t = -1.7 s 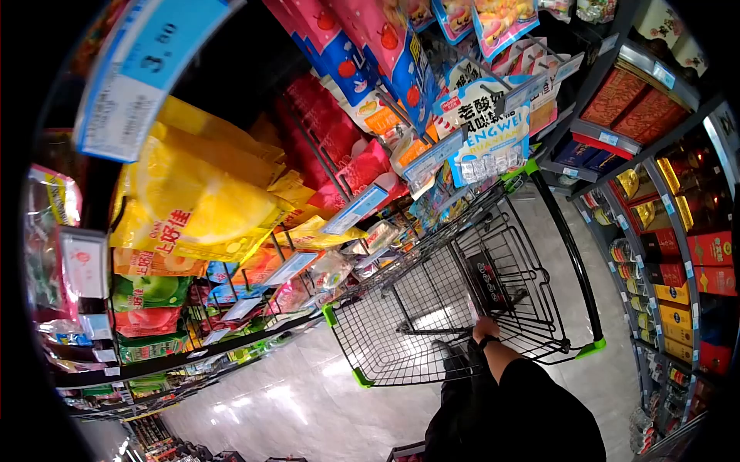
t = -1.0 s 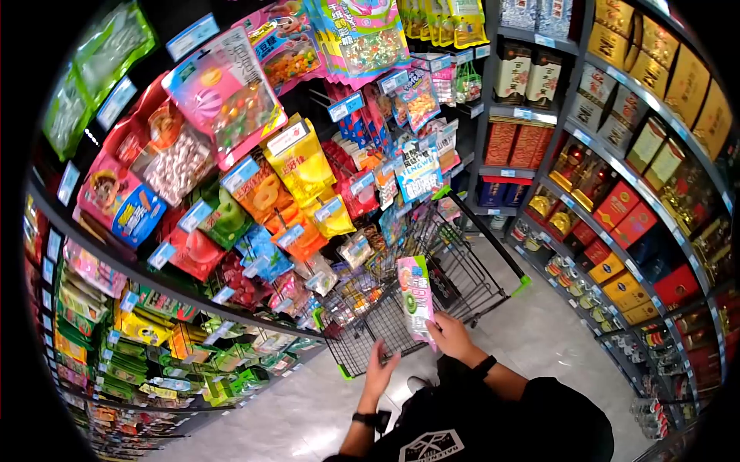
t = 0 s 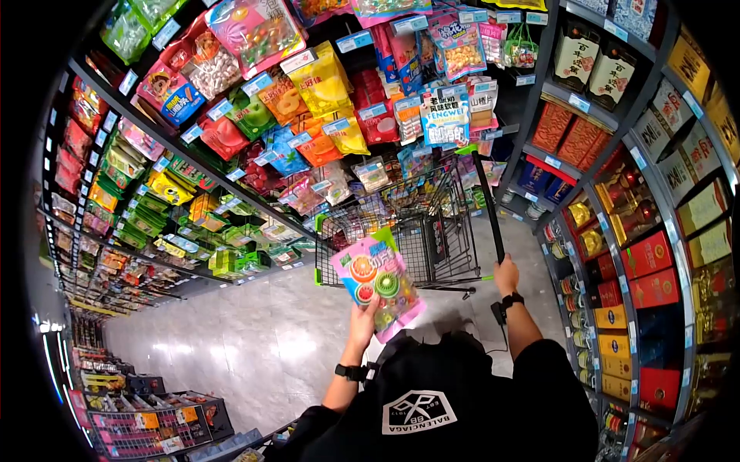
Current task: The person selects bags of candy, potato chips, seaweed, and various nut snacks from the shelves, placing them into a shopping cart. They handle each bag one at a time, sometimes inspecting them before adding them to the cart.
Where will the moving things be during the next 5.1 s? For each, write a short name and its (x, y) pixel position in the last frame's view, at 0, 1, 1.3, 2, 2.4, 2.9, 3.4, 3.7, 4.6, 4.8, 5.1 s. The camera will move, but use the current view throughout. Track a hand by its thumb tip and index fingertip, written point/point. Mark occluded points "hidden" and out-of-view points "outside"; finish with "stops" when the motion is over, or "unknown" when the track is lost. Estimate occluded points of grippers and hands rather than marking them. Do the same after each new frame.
black shopping cart with green corners: (405, 231) (374, 261) (374, 261) (374, 261) (374, 261) (388, 260) (392, 265) (394, 267) (403, 258) (401, 253) (401, 249)
pink fruit-slice candy bag: (377, 283) (443, 283) (450, 268) (420, 265) (418, 273) (475, 279) (556, 284) (591, 273) (515, 155) (481, 141) (457, 130)
left hand: (377, 293)/(378, 286) (433, 295)/(433, 285) (448, 303)/(445, 295) (413, 301)/(417, 297) (396, 296)/(402, 299) (416, 323)/(416, 311) (463, 322)/(449, 316) (481, 320)/(459, 314) (485, 189)/(471, 179) (474, 179)/(462, 173) (465, 180)/(454, 176)
right hand: (496, 259)/(504, 255) (471, 306)/(463, 289) (467, 289)/(464, 279) (432, 294)/(430, 281) (424, 290)/(423, 279) (478, 291)/(480, 283) (562, 295)/(562, 287) (602, 276)/(597, 272) (523, 150)/(518, 148) (487, 132)/(482, 132) (465, 120)/(461, 122)

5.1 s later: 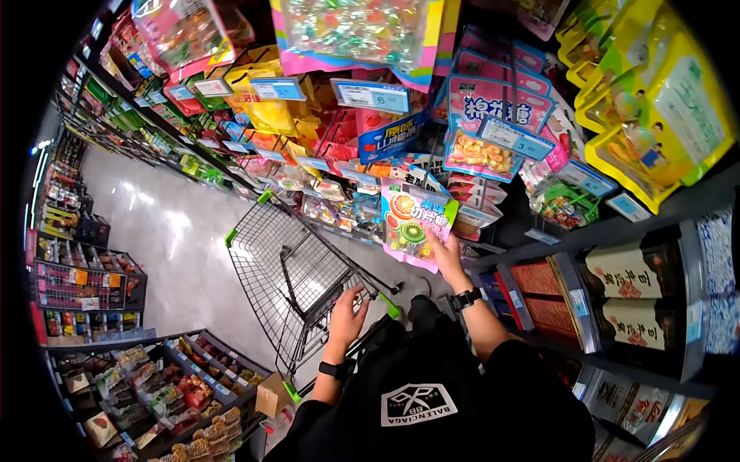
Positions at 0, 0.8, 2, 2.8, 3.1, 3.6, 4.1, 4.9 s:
black shopping cart with green corners: (306, 283) (311, 273) (306, 281) (291, 282) (280, 280) (263, 283) (243, 272) (231, 286)
pink fruit-slice candy bag: (417, 225) (418, 215) (419, 210) (414, 215) stops
left hand: (368, 299)/(362, 287) (371, 298)/(364, 286) (341, 353)/(333, 349) (303, 375)/(302, 371) (301, 371)/(303, 368) (291, 364)/(292, 360) (274, 347)/(277, 347) (213, 361)/(212, 354)
right hand: (428, 230)/(426, 224) (429, 217)/(428, 214) (436, 233)/(451, 222) (370, 301)/(373, 291) (361, 286)/(363, 275) (344, 267)/(345, 259) (302, 246)/(305, 236) (273, 287)/(286, 288)

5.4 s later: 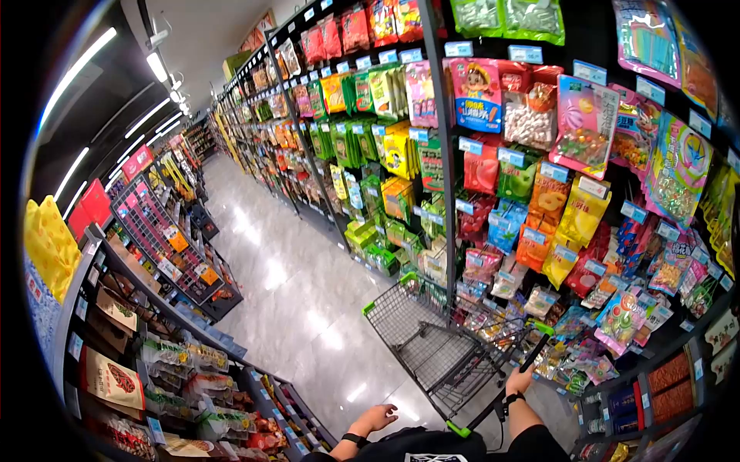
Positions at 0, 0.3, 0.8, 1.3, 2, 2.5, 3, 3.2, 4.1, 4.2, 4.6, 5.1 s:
yellow lemon candy bag: (584, 211) (584, 211) (584, 211) (584, 211) (582, 212) (573, 218) (463, 300) (446, 328) (393, 353) (392, 354) (403, 349) (407, 356)
left hand: (397, 415)/(395, 408) (406, 400)/(404, 392) (398, 356)/(399, 350) (396, 331)/(402, 327) (404, 325)/(407, 322) (402, 326)/(404, 324) (450, 288)/(461, 294) (441, 321)/(446, 319) (395, 353)/(392, 352) (394, 356)/(392, 354) (404, 351)/(401, 348) (406, 360)/(403, 357)
right hand: (519, 365)/(535, 359) (527, 355)/(542, 349) (524, 374)/(542, 374) (495, 424)/(505, 428) (580, 208)/(604, 201) (581, 208)/(584, 206) (475, 284)/(477, 283) (469, 320)/(469, 322) (478, 348)/(476, 352) (477, 348)/(477, 353) (459, 343)/(463, 349) (424, 342)/(414, 343)

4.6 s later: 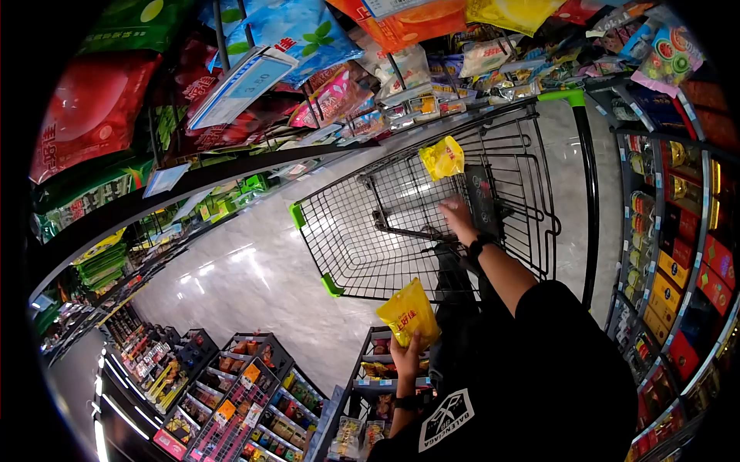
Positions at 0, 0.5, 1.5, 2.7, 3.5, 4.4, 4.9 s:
black shopping cart with green corners: (428, 208) (428, 208) (428, 208) (416, 236) (425, 230) (427, 217) (409, 233)
yellow lemon candy bag: (409, 315) (422, 315) (407, 246) (395, 193) (419, 180) stops
left hand: (417, 329)/(409, 324) (430, 327)/(421, 321) (395, 276)/(387, 271) (414, 276)/(410, 277) (417, 283)/(414, 286) (380, 306)/(380, 302) (391, 333)/(394, 329)
right hand: (437, 204)/(445, 195) (420, 299)/(408, 290) (405, 235)/(403, 227) (407, 189)/(409, 187) (439, 219)/(446, 210) (639, 255)/(664, 156) unknown

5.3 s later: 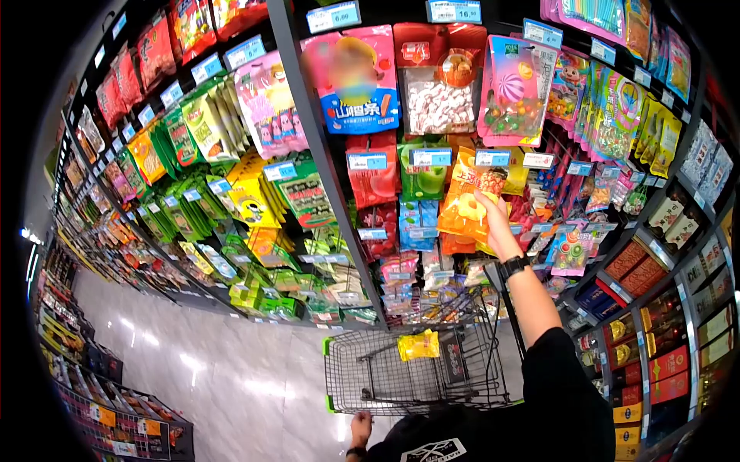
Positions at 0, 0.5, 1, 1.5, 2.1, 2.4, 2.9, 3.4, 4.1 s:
orange peach candy bag: (472, 199) (416, 345) (391, 366) (384, 376) (381, 374) (370, 364) (356, 369) hidden hidden
orange peach candy bag: hidden (457, 166) (465, 162) (467, 170) (475, 206) (390, 309) (369, 382) (380, 359) (378, 351)
left hand: (369, 411)/(369, 412) (420, 348)/(418, 334) (395, 367)/(389, 359) (386, 379)/(383, 369) (376, 371)/(378, 365) (359, 359)/(368, 354) (360, 373)/(363, 368) (358, 390)/(358, 396) (359, 393)/(357, 398)
right hand: (479, 190)/(477, 183) (423, 342)/(421, 331) (460, 173)/(480, 158) (464, 179)/(467, 173) (487, 222)/(486, 215) (423, 319)/(420, 311) (385, 385)/(386, 373) (385, 360)/(385, 360) (382, 356)/(382, 357)

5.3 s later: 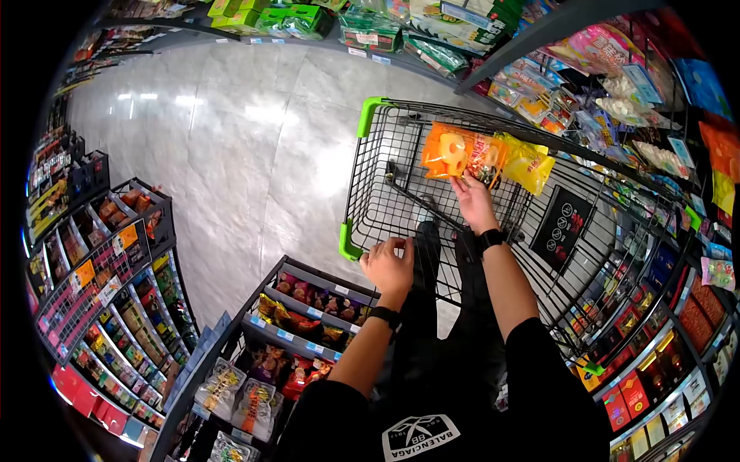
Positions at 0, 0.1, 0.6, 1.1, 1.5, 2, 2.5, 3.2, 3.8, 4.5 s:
black shopping cart with green corners: (486, 214) (484, 213) (490, 211) (513, 198) (512, 188) (512, 188) (512, 188) (512, 188) (512, 188) (517, 192)
green apple candy bags: hidden hidden hidden hidden hidden hidden hidden (657, 417) (500, 280) (443, 134)
left hand: (407, 236)/(401, 243) (408, 235)/(401, 242) (411, 237)/(404, 243) (422, 256)/(410, 249) (481, 256)/(478, 242) unknown
right hand: (468, 169)/(464, 163) (464, 166)/(460, 160) (490, 189)/(488, 184) (550, 359)/(551, 354) (565, 379)/(569, 372) unknown

